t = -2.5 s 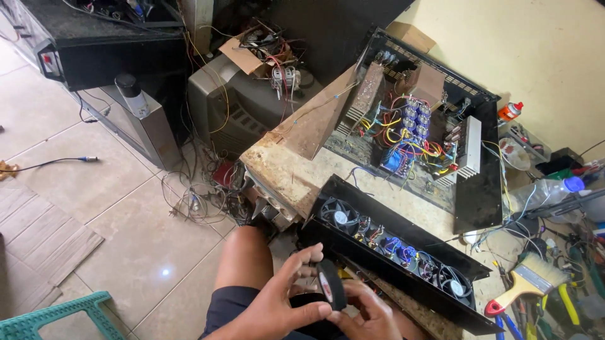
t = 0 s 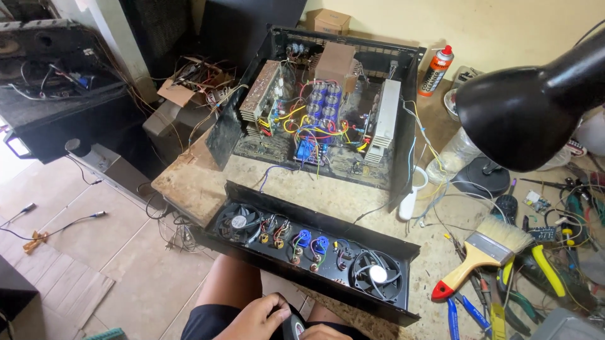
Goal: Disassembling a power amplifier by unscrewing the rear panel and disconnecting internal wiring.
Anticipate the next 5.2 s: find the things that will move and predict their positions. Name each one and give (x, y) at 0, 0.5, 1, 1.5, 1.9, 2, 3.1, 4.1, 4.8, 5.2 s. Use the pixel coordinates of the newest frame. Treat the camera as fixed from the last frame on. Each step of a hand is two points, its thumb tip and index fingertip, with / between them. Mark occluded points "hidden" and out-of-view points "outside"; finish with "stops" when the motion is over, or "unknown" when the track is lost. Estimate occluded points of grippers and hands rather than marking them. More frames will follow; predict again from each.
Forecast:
black electrical tape roll: (294, 327) outside outside outside outside outside outside outside outside outside
yellow utility knife: (497, 318) (497, 318) (497, 318) (497, 318) (497, 318) (497, 318) (497, 318) outside outside outside
left hand: (288, 310)/(285, 315) (304, 325)/(305, 329) (283, 319)/(281, 324) (251, 320)/(248, 327) (263, 335)/(273, 331) (263, 336)/(271, 334) outside outside outside outside

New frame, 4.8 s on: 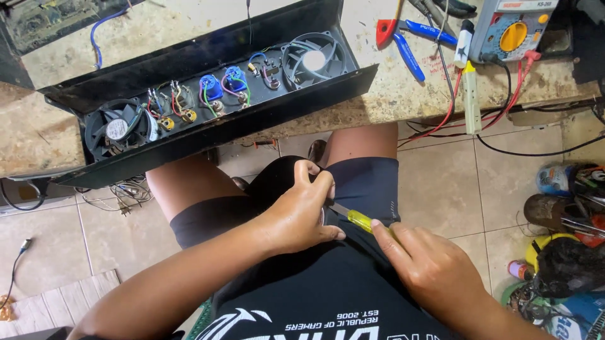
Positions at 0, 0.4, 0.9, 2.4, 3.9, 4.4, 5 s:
black electrical tape roll: (326, 212) (324, 214) (321, 215) outside hidden hidden hidden
yellow utility knife: (369, 225) (363, 226) (354, 223) (461, 4) (440, 5) (440, 5) hidden
small piece of black tape: hidden hidden hidden hidden (310, 85) (144, 82) outside
left hand: (343, 239)/(327, 201) (343, 239)/(325, 203) (340, 234)/(319, 204) (501, 39)/outside (234, 66)/(306, 96) outside outside
right hand: (402, 241)/(376, 223) (385, 242)/(370, 225) (371, 236)/(358, 219) (435, 57)/(449, 30) (338, 99)/(319, 74) (155, 82)/(160, 84) outside

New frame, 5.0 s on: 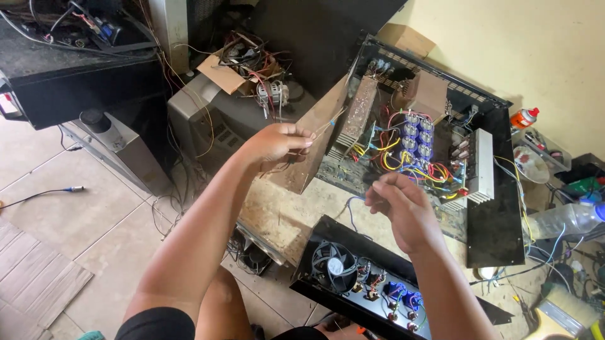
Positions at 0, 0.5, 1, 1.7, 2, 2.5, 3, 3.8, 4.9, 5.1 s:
small piece of black tape: (372, 178) (346, 126) (330, 133) (332, 135) (332, 135) (332, 137) (331, 131) (324, 141) (328, 129) (329, 131)
thin wire bundle with blue ties: (320, 128) (331, 128) (324, 132) (330, 134) (331, 134) (330, 137) (328, 134) (321, 141) (326, 130) (327, 132)
left hand: (310, 144)/(311, 138) (324, 142)/(323, 128) (324, 141)/(318, 132) (325, 141)/(322, 137) (327, 143)/(324, 136) (325, 146)/(325, 120) (330, 143)/(319, 127) (319, 143)/(313, 127) (324, 139)/(326, 133) (323, 140)/(326, 134)
right hand: (377, 184)/(377, 188) (350, 137)/(351, 131) (332, 148)/(334, 143) (341, 145)/(337, 143) (340, 146)/(339, 142) (337, 139)/(339, 140) (336, 135)/(336, 121) (328, 142)/(329, 140) (334, 133)/(335, 129) (337, 128)/(332, 130)

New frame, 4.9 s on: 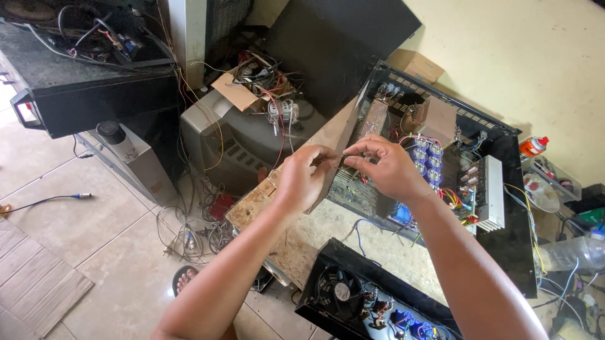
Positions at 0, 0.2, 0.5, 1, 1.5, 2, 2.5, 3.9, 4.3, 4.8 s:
small piece of black tape: (340, 156) (341, 157) (338, 159) (342, 169) (335, 173) hidden hidden hidden hidden hidden
thin wire bundle with blue ties: (338, 157) (339, 158) (336, 160) (340, 170) (334, 174) (335, 167) (316, 168) (315, 176) (310, 174) (306, 176)
left hand: (336, 165)/(338, 159) (335, 166)/(338, 160) (336, 166)/(336, 161) (336, 173)/(339, 169) (332, 178)/(334, 173) (323, 172)/(318, 173) (293, 168)/(282, 179) (287, 208)/(282, 209) (284, 206)/(282, 207) (288, 202)/(286, 202)
right hand: (346, 160)/(347, 156) (349, 155)/(344, 157) (342, 165)/(342, 158) (344, 173)/(345, 173) (337, 173)/(338, 168) outside outside outside outside outside

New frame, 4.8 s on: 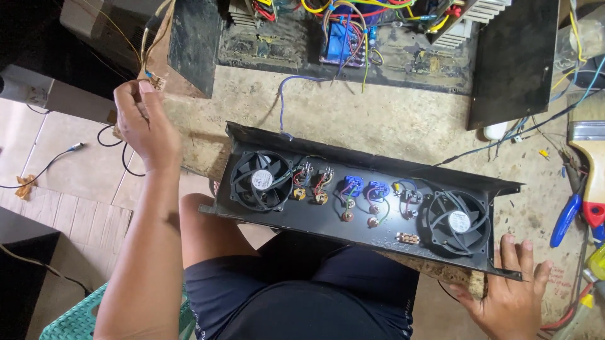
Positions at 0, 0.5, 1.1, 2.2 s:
thin wire bundle with blue ties: (151, 36) (155, 35) (164, 27) (166, 28)
left hand: (142, 87)/(149, 87) (140, 92)/(147, 92) (139, 98)/(143, 99) (147, 94)/(153, 98)
right hand: (448, 288)/(496, 246) (450, 291)/(494, 248) (450, 290)/(493, 255) outside

